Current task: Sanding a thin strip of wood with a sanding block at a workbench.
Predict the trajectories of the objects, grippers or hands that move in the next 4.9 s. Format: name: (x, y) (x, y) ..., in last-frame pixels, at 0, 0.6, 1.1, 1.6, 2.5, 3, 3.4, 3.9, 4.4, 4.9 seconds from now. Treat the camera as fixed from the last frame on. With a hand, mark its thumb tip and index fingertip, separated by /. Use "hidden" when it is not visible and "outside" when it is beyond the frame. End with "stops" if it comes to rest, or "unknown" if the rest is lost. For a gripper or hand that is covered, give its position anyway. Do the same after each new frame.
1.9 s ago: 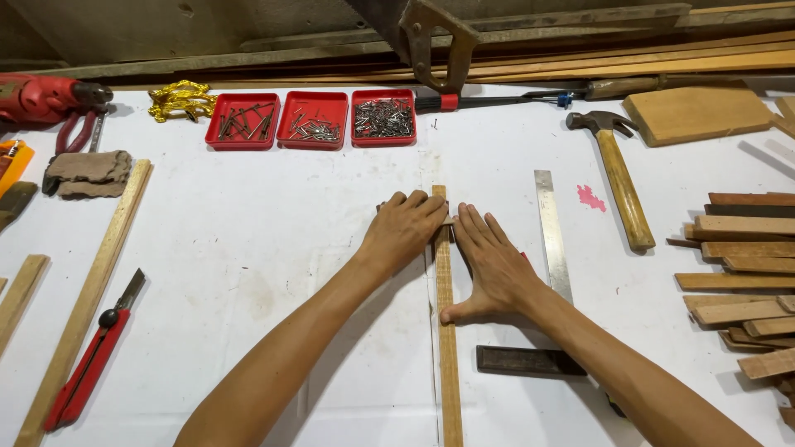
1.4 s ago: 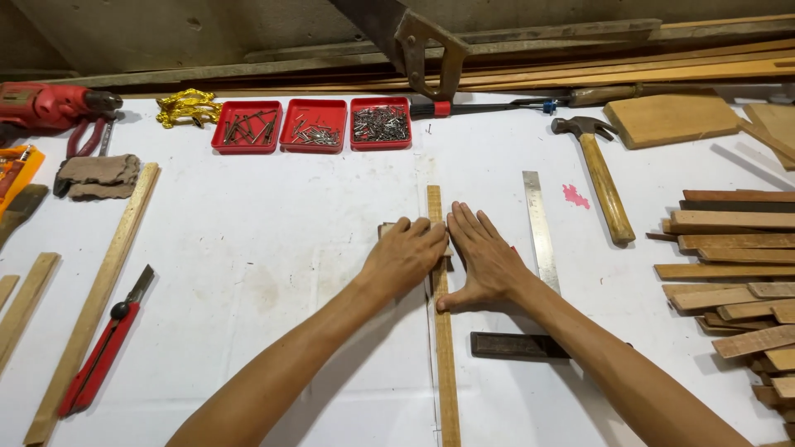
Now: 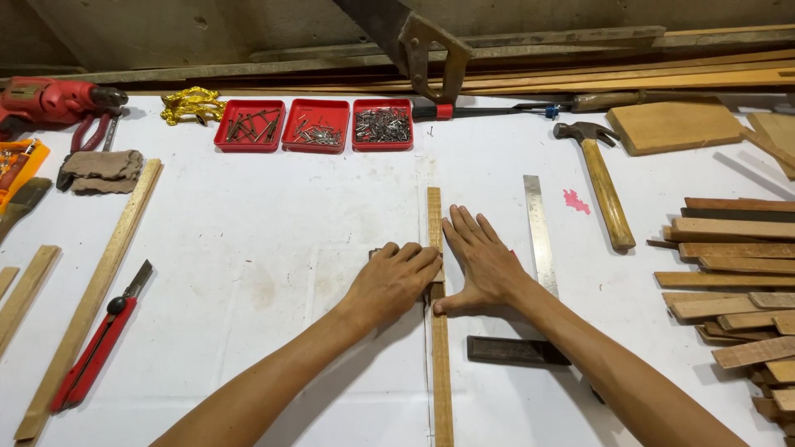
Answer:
folded sandpaper block: (409, 266) (410, 225) (410, 235) (413, 223) (362, 263) (362, 263) (362, 263) (362, 263) (376, 259) (358, 237)
left hand: (418, 275)/(431, 257) (427, 233)/(434, 218) (425, 245)/(432, 223) (434, 235)/(439, 215) (450, 292)/(424, 294) (440, 289)/(425, 290) (433, 295)/(428, 285) (444, 307)/(427, 297) (380, 275)/(377, 252) (352, 247)/(358, 233)
right hand: (437, 317)/(451, 222) (440, 313)/(456, 216) (439, 314)/(452, 216) (439, 316)/(455, 217) (452, 299)/(456, 254) (454, 299)/(450, 262) (447, 302)/(441, 269) (444, 307)/(441, 275) (404, 289)/(395, 246) (388, 236)/(394, 236)

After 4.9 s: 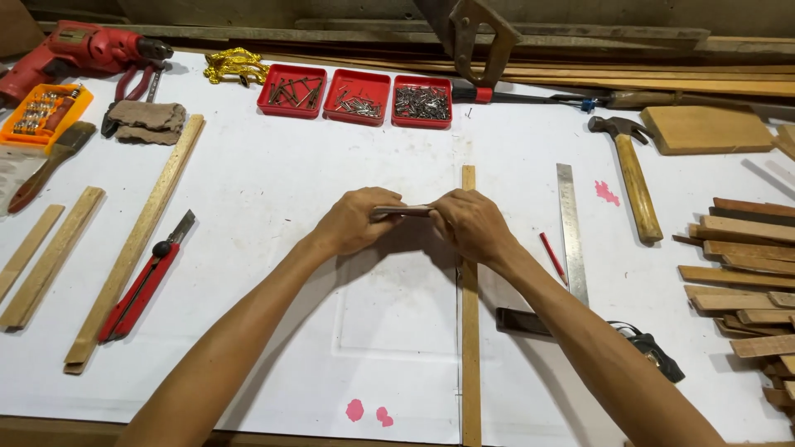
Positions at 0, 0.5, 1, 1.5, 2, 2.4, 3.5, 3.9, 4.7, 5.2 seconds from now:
folded sandpaper block: (404, 211) (463, 214) (459, 272) (446, 250) (451, 220) (448, 286) (452, 244) (451, 281) (464, 178) (457, 271)
left hand: (398, 221)/(404, 207) (469, 235)/(473, 199) (467, 270)/(472, 258) (462, 264)/(472, 248) (473, 240)/(478, 216) (470, 300)/(475, 288) (469, 259)/(474, 247) (475, 299)/(477, 289) (478, 191)/(480, 187) (475, 287)/(480, 279)
right hand: (431, 213)/(435, 214) (484, 223)/(478, 217) (474, 293)/(482, 223) (476, 306)/(482, 224) (476, 304)/(495, 207) (479, 315)/(485, 223) (480, 309)/(496, 215) (480, 309)/(492, 220) (481, 305)/(500, 209) (484, 311)/(489, 218)

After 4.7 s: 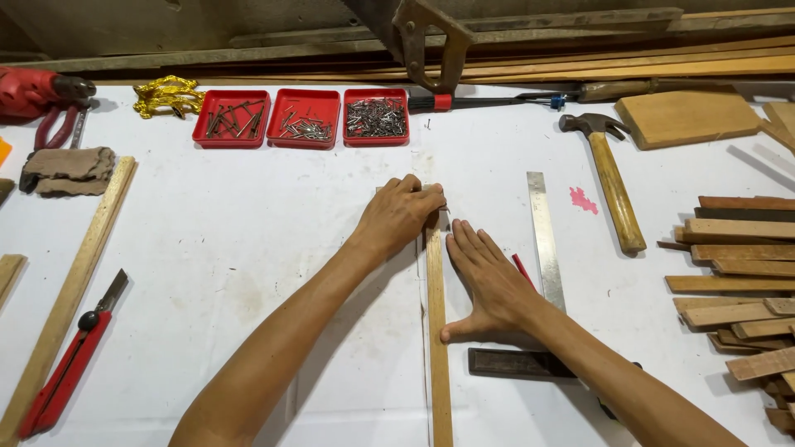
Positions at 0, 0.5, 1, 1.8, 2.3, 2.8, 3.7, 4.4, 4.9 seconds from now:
thin wooden strip: (437, 330) (437, 352) (437, 351) (436, 339) (437, 350) (436, 342) (435, 346) (437, 331) (436, 357)
folded sandpaper block: (415, 202) (409, 308) (402, 275) (407, 233) (413, 326) (410, 256) (412, 274) (415, 216) (412, 261)
left hand: (432, 214)/(434, 210) (431, 327)/(437, 317) (419, 287)/(428, 275) (428, 246)/(431, 239) (433, 342)/(440, 335) (424, 275)/(438, 254) (431, 289)/(434, 278) (433, 230)/(433, 219) (431, 273)/(435, 259)
right hand: (439, 344)/(456, 233) (446, 348)/(446, 243) (442, 349)/(451, 241) (442, 346)/(453, 236) (446, 343)/(444, 242) (443, 350)/(453, 234) (443, 353)/(453, 239) (444, 354)/(460, 237) (436, 329)/(453, 235)

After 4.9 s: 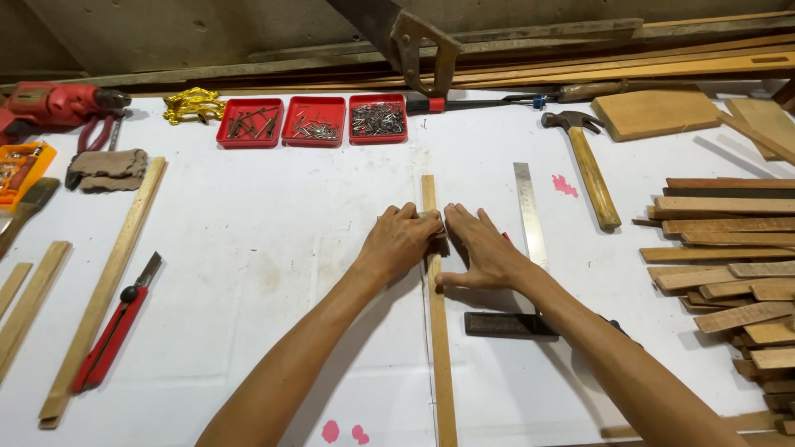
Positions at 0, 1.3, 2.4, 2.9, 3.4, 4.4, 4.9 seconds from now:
thin wooden strip: (437, 310) (437, 262) (438, 238) (437, 271) (437, 314) (439, 263) (438, 236)
folded sandpaper block: (414, 230) (417, 284) (414, 157) (412, 196) (412, 266) (414, 269) (411, 194)
left hand: (431, 239)/(434, 228) (434, 292)/(435, 281) (433, 155)/(429, 146) (421, 199)/(428, 185) (425, 269)/(428, 262) (433, 276)/(432, 271) (430, 198)/(433, 191)
right hand: (437, 287)/(450, 207) (450, 296)/(444, 280) (441, 166)/(438, 159) (440, 208)/(436, 188) (445, 273)/(439, 254) (451, 284)/(450, 268) (446, 209)/(444, 193)

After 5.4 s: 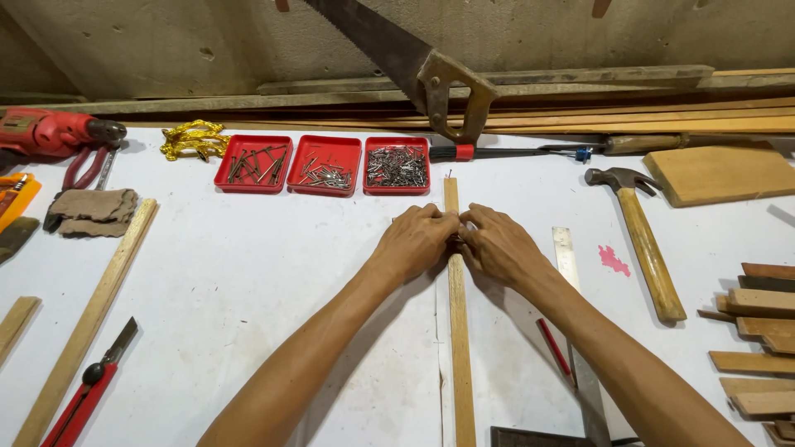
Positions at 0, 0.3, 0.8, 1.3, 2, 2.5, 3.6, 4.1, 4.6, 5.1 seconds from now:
thin wooden strip: (458, 320) (455, 357) (454, 433) (454, 437) (455, 331) (457, 321) (455, 430) (456, 429) (454, 339) (455, 307)
folded sandpaper block: (432, 235) (428, 274) (429, 373) (430, 432) (434, 323) (432, 241) (430, 380) (432, 415) (430, 328) (432, 261)
left hand: (446, 233)/(446, 228) (442, 275)/(446, 268) (445, 380)/(446, 375) outside/(444, 440) (448, 334)/(447, 327) (451, 244)/(453, 237) (445, 388)/(447, 378) (442, 424)/(448, 413) (451, 346)/(448, 330) (452, 271)/(453, 261)
right hand: (462, 246)/(461, 238) (462, 283)/(456, 270) (463, 384)/(461, 366) outside (466, 343)/(475, 339) (462, 253)/(464, 244) (469, 396)/(466, 373) (471, 439)/(470, 408) (467, 345)/(467, 322) (465, 275)/(464, 260)

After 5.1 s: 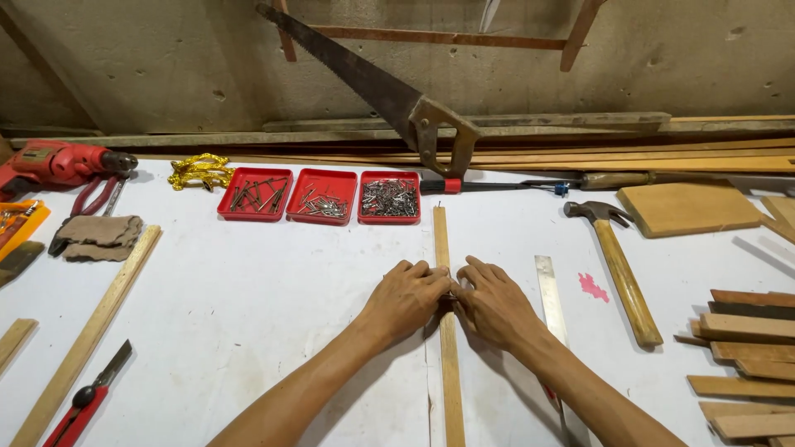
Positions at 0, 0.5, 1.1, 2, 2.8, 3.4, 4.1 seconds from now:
thin wooden strip: (447, 333) (449, 321) (444, 392) outside (446, 345) (448, 325) (441, 419)
folded sandpaper block: (426, 289) (429, 249) (422, 315) outside (427, 323) (428, 250) (420, 337)
left hand: (444, 298)/(445, 289) (436, 258)/(441, 253) (432, 324)/(431, 318) outside (440, 332)/(442, 328) (437, 258)/(441, 250) (429, 343)/(431, 334)
right hand: (456, 303)/(455, 288) (455, 267)/(458, 264) (452, 327)/(457, 323) outside (460, 346)/(458, 323) (453, 267)/(455, 259) (453, 347)/(451, 334)

